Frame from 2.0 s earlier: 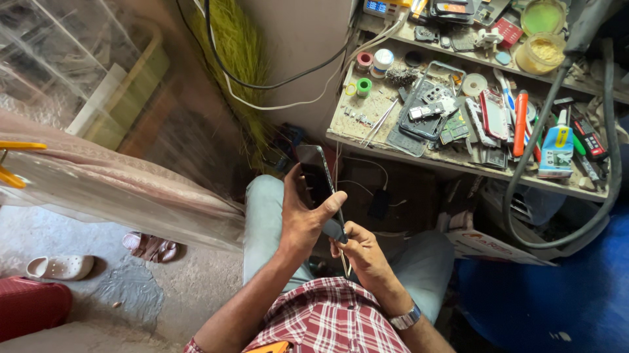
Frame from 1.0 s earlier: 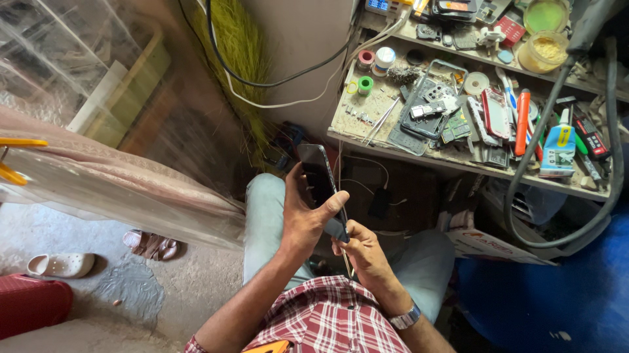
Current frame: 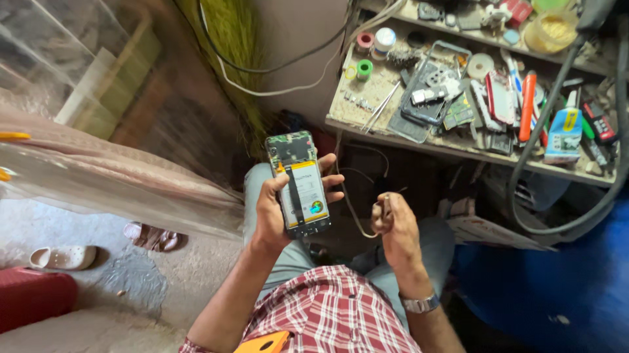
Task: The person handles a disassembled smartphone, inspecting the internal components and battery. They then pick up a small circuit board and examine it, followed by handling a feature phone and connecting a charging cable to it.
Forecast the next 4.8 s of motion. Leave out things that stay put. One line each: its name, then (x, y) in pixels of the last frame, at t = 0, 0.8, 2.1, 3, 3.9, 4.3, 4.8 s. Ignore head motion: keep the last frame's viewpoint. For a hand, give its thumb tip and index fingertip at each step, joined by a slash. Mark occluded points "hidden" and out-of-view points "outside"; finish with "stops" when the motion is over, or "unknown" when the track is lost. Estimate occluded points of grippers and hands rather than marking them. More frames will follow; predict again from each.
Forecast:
opened smartphone with exposed battery: (299, 184) (329, 219) (320, 212) (320, 213) (327, 211) stops
white charging cable: (354, 214) (335, 157) (360, 196) (358, 166) stops
left hand: (284, 174)/(318, 152) (321, 215)/(335, 209) (315, 199)/(333, 192) (317, 197)/(316, 186) (315, 195)/(311, 175) (308, 195)/(307, 173) (310, 199)/(308, 189)
right hand: (390, 197)/(379, 199) (329, 205)/(329, 194) (399, 185)/(399, 181) (367, 209)/(362, 203) (339, 228)/(337, 220) stops

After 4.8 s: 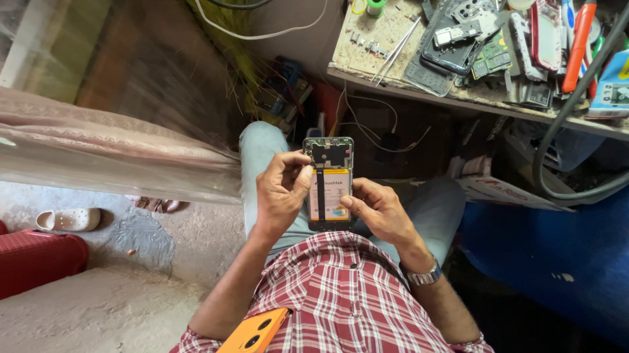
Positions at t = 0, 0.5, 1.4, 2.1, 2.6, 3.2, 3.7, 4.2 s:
left hand: (310, 169)/(308, 159) (309, 166)/(292, 139) (307, 167)/(306, 141) (307, 166)/(302, 140) (310, 167)/(308, 143) (308, 167)/(302, 140) (308, 169)/(297, 134) (309, 165)/(289, 133)

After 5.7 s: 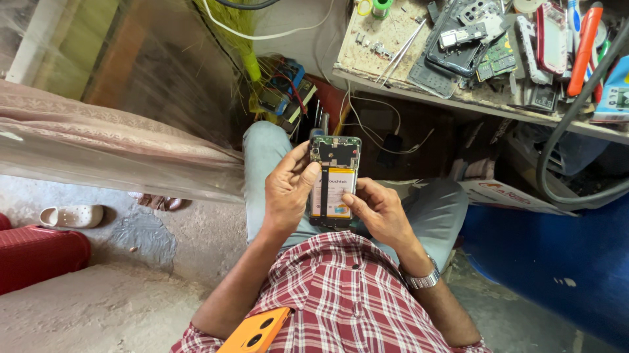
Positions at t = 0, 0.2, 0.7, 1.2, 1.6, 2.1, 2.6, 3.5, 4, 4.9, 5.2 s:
opened smartphone with exposed battery: (334, 181) (334, 181) (335, 181) (336, 182) (332, 184) (327, 187) (329, 188) (326, 189) (324, 194) (333, 137) (334, 128)
left hand: (316, 165)/(315, 141) (315, 164)/(315, 141) (318, 165)/(317, 139) (319, 166)/(318, 141) (314, 167)/(313, 147) (310, 172)/(311, 151) (311, 173)/(312, 153) (307, 175)/(310, 157) (306, 177)/(308, 161) (289, 173)/(288, 169) (290, 172)/(289, 169)
right hand: (347, 197)/(341, 189) (347, 196)/(341, 189) (348, 196)/(343, 189) (348, 197)/(343, 189) (344, 199)/(341, 190) (340, 201)/(335, 194) (342, 202)/(336, 194) (338, 205)/(334, 199) (337, 208)/(333, 204) (338, 141)/(341, 142) (337, 133)/(342, 127)

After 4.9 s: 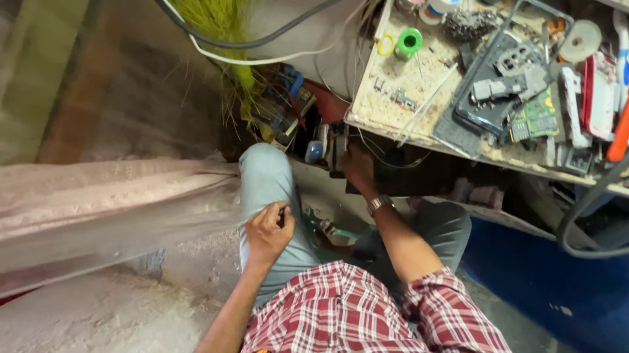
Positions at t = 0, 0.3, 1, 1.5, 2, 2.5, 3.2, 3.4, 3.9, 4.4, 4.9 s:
opened smartphone with exposed battery: (338, 149) (340, 135) (340, 135) (337, 132) stops
green circuit board with metal shields: (535, 119) (535, 119) (535, 119) (535, 119) (535, 119) (535, 119) (535, 119) (535, 119) (535, 119) (541, 124) (550, 127)
left hand: (287, 209)/(286, 205) (288, 206)/(287, 204) (289, 204)/(289, 201) (291, 203)/(290, 200) (291, 203)/(290, 200) (286, 200)/(284, 198) (317, 215)/(316, 215) (337, 231)/(335, 229) (327, 234)/(325, 232) stops
right hand: (343, 151)/(347, 151) (343, 138)/(349, 131) (339, 144)/(343, 152) (339, 142)/(341, 147) (336, 136)/(333, 140) (347, 183)/(348, 180) (523, 215)/(537, 209) (533, 185)/(600, 174) (516, 163)/(583, 148) (524, 163)/(589, 156) (541, 168)/(601, 160)

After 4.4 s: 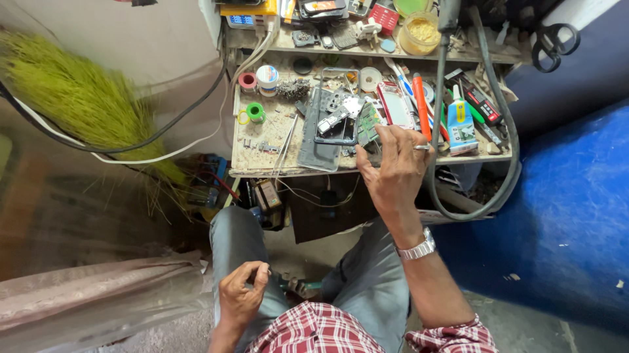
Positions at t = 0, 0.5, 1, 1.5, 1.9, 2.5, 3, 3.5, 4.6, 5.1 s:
green circuit board with metal shields: (368, 124) (369, 122) (366, 120) (369, 124) (366, 123) (372, 123) (381, 124) (383, 121) (373, 110) (382, 112)
left hand: (265, 265)/(264, 264) (269, 263)/(269, 264) (293, 234)/(291, 228) (325, 159)/(329, 138) (319, 128)/(318, 117) (317, 133)/(314, 122) (317, 139)/(315, 126) (315, 141)/(316, 127) (319, 137)/(301, 114) (316, 132)/(301, 115)
right hand: (359, 148)/(379, 127) (365, 146)/(380, 126) (360, 140)/(375, 123) (361, 143)/(379, 126) (365, 144)/(382, 130) (370, 144)/(388, 133) (378, 146)/(397, 136) (377, 144)/(396, 135) (352, 134)/(372, 121) (365, 132)/(387, 122)

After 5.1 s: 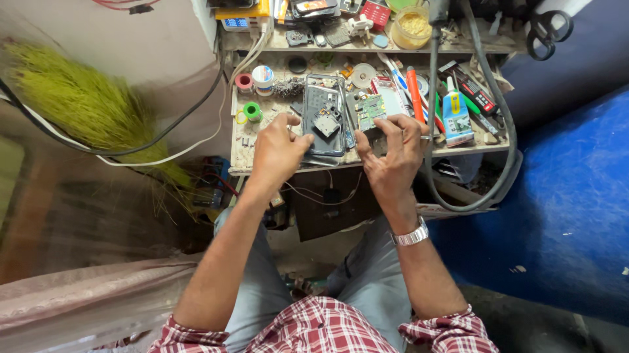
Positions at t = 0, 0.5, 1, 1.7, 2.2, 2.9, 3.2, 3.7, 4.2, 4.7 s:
dark phone frame and back cover stack: (323, 118) (319, 118) (316, 110) (297, 92) (296, 103) (298, 116) (304, 122) (328, 135) (327, 130) (326, 119)
green circuit board with metal shields: (370, 111) (378, 114) (379, 115) (357, 113) stops
small bright green circuit board: hidden hidden hidden (321, 140) (326, 135) (335, 132) (380, 122) (418, 116) (425, 118) (427, 120)
left hand: (310, 138)/(295, 122) (304, 131)/(302, 133) (293, 124)/(298, 124) (270, 109)/(275, 108) (268, 124)/(272, 121) (270, 137)/(274, 134) (279, 143)/(283, 141) (308, 150)/(308, 149) (314, 142)/(308, 138) (308, 135)/(294, 126)
right hand: (357, 134)/(377, 122) (366, 133)/(388, 124) (367, 135)/(389, 126) (344, 137)/(362, 124) (312, 153)/(340, 144) (335, 142)/(354, 125) (386, 135)/(396, 120) (423, 131)/(428, 119) (428, 132)/(434, 120) (429, 133)/(436, 123)

